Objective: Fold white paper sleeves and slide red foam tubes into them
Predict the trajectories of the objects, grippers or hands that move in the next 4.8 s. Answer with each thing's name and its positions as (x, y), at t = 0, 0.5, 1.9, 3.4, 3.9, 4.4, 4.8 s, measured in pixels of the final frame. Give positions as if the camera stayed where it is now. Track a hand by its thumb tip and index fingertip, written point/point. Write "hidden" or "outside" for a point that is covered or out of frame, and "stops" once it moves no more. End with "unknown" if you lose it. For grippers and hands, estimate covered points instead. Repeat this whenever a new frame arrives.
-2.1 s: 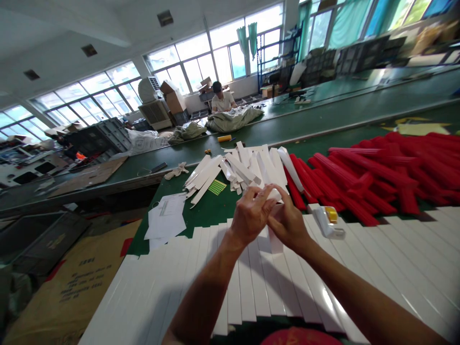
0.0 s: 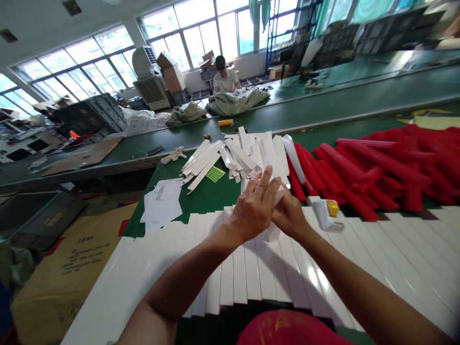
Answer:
white paper sleeve: (273, 226) (277, 203) hidden hidden hidden hidden hidden
white paper sleeve: hidden hidden hidden (303, 171) (317, 181) (329, 195) (318, 189)
left hand: (274, 198)/(281, 179) (295, 208)/(257, 185) (245, 165)/(252, 155) (308, 178)/(291, 156) (328, 190)/(308, 163) (340, 197)/(313, 171) (325, 192)/(311, 172)
right hand: (261, 205)/(267, 181) (274, 224)/(273, 192) unknown

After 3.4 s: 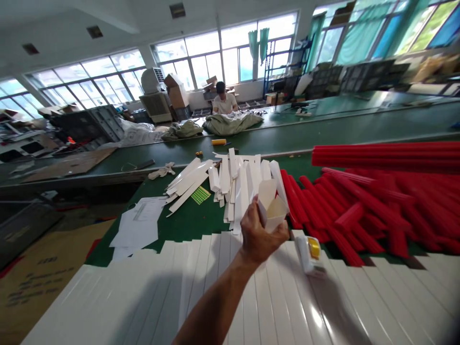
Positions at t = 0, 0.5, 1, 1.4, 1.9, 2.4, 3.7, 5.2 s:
white paper sleeve: (272, 213) (282, 228) (292, 247) (280, 239) (274, 248) (272, 257) (278, 268) (273, 258)
left hand: (277, 220)/(260, 195) (295, 237)/(272, 207) (306, 248)/(274, 219) (291, 241)/(272, 221) (268, 225)/(270, 220) (264, 246)/(266, 224) (275, 245)/(296, 230) (270, 247)/(286, 233)

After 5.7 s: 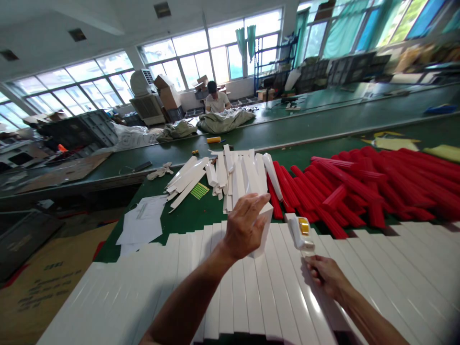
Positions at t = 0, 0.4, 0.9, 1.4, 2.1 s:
white paper sleeve: (262, 228) (271, 215) (267, 211) (265, 214) (207, 278)
left hand: (265, 216)/(271, 197) (273, 216)/(274, 192) (270, 217)/(264, 191) (262, 228)/(266, 201) (223, 240)/(210, 222)
right hand: (298, 253)/(309, 262) (287, 217)/(286, 221) (267, 207)/(277, 213) (264, 221)/(271, 222) (216, 270)/(224, 271)

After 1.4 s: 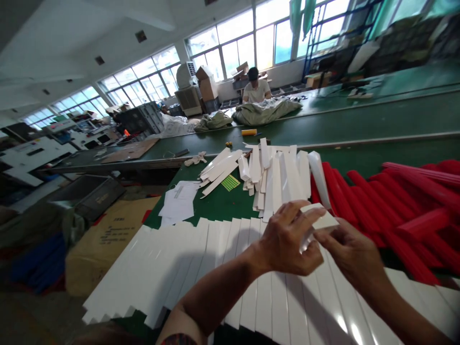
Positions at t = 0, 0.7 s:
white paper sleeve: (318, 226) (233, 271)
left hand: (315, 242)/(326, 212) (253, 238)/(241, 217)
right hand: (313, 233)/(321, 237) (243, 266)/(252, 269)

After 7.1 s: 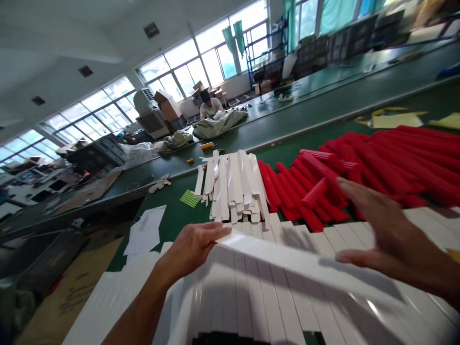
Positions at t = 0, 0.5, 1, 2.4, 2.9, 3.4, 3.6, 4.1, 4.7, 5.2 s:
white paper sleeve: (302, 263) (264, 242) (246, 212) (272, 215) (266, 225) (256, 222) (253, 225) (250, 226) (246, 221) (248, 227)
bundle of red foam tubes: hidden hidden hidden hidden (266, 193) (255, 209) (252, 207) hidden hidden hidden
left hand: (221, 238)/(236, 234) (219, 213)/(201, 188) (253, 198)/(223, 187) (286, 214)/(257, 195) (282, 219)/(246, 198) (269, 222)/(238, 194) (239, 206)/(234, 188) (246, 203)/(244, 184) (245, 216)/(240, 192) (249, 215)/(253, 198)
right hand: (364, 201)/(360, 192) (248, 259)/(266, 236) (258, 239)/(257, 222) unknown

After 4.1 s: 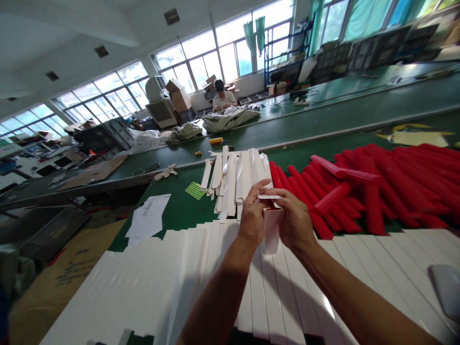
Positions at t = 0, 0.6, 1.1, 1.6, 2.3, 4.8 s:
white paper sleeve: (271, 223) (268, 217) (269, 223) (276, 215) (289, 220) (278, 214)
left hand: (269, 200)/(267, 180) (271, 212)/(267, 187) (273, 212)/(278, 195) (276, 215)/(285, 195) (289, 213)/(301, 198) (289, 196)/(288, 192)
right hand: (276, 198)/(269, 193) (259, 224)/(267, 194) (256, 222)/(263, 194) (263, 224)/(265, 197) (273, 221)/(278, 203) (358, 222)/(368, 227)

